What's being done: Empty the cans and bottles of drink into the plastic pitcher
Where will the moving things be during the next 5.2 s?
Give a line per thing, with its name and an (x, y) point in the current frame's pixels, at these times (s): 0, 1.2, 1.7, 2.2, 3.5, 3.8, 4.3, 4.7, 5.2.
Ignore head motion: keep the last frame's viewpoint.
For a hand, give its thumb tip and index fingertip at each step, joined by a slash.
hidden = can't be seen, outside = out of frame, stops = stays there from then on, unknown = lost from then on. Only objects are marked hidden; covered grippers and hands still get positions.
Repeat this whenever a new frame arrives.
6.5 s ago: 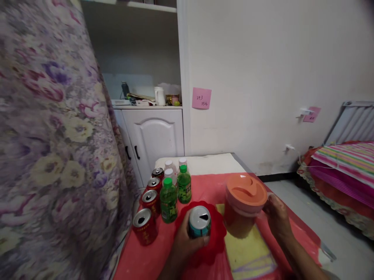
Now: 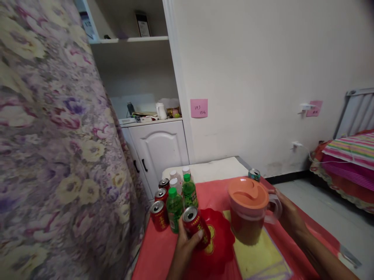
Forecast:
plastic pitcher with orange lid: (248, 211) (248, 211) (247, 211) (247, 210) (249, 224) (245, 234) (242, 238) stops
red drink can: (196, 227) (202, 228) (202, 230) (203, 231) (202, 233) stops
left hand: (198, 230)/(187, 212) (205, 237)/(196, 211) (208, 242)/(197, 212) (210, 244)/(201, 216) (211, 251)/(204, 218) (210, 255)/(202, 219) (209, 257)/(203, 221) stops
right hand: (275, 191)/(266, 194) (277, 192)/(271, 206) (276, 196)/(271, 209) (273, 195)/(276, 211) (268, 201)/(278, 219) (262, 204)/(279, 223) (251, 206)/(274, 218) (248, 205)/(272, 217) (246, 206)/(270, 217)

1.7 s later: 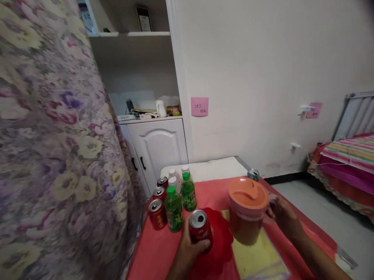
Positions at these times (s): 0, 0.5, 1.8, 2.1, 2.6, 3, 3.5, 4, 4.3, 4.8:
plastic pitcher with orange lid: (247, 211) (246, 210) (248, 225) (245, 235) (242, 238) (242, 240) (241, 241) (242, 242) (243, 241) (247, 238)
left hand: (207, 242)/(196, 211) (208, 244)/(199, 215) (210, 251)/(202, 217) (209, 255)/(201, 218) (207, 257)/(202, 220) stops
right hand: (276, 197)/(271, 210) (273, 195)/(275, 212) (269, 201)/(278, 220) (262, 205)/(279, 224) (252, 206)/(275, 219) (249, 205)/(273, 218) (247, 207)/(271, 218) (248, 205)/(272, 217) (249, 204)/(274, 214) (252, 202)/(274, 213)

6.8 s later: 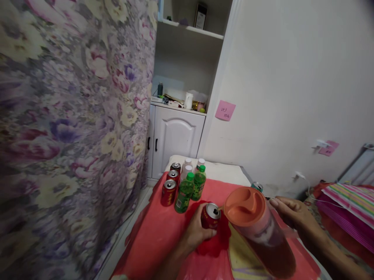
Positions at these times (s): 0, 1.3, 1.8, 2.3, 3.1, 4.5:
plastic pitcher with orange lid: (258, 230) (258, 231) (257, 232) (255, 233) (247, 233) (253, 210)
left hand: (214, 234)/(212, 206) (214, 236)/(213, 207) (214, 236)/(212, 207) (215, 235)/(213, 208) (214, 235)/(213, 206) (217, 226)/(209, 202)
right hand: (270, 199)/(286, 215) (269, 198)/(285, 214) (268, 200)/(285, 215) (265, 202)/(282, 215) (266, 207)/(280, 224) (281, 208)/(277, 219)

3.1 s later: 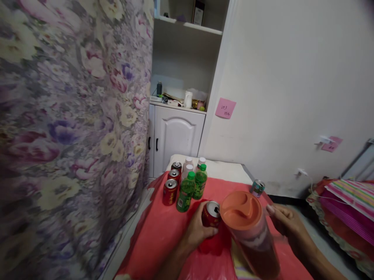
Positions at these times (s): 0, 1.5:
plastic pitcher with orange lid: (250, 232) (255, 208)
left hand: (216, 233)/(215, 205) (219, 225)/(210, 201)
right hand: (268, 206)/(282, 222) (284, 205)/(279, 217)

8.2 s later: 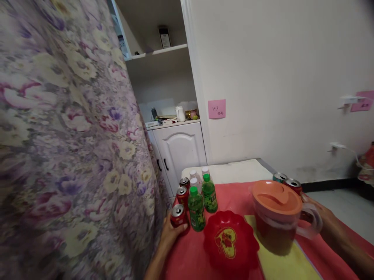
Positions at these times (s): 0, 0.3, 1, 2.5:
red drink can: hidden (180, 219) (179, 224) (225, 225)

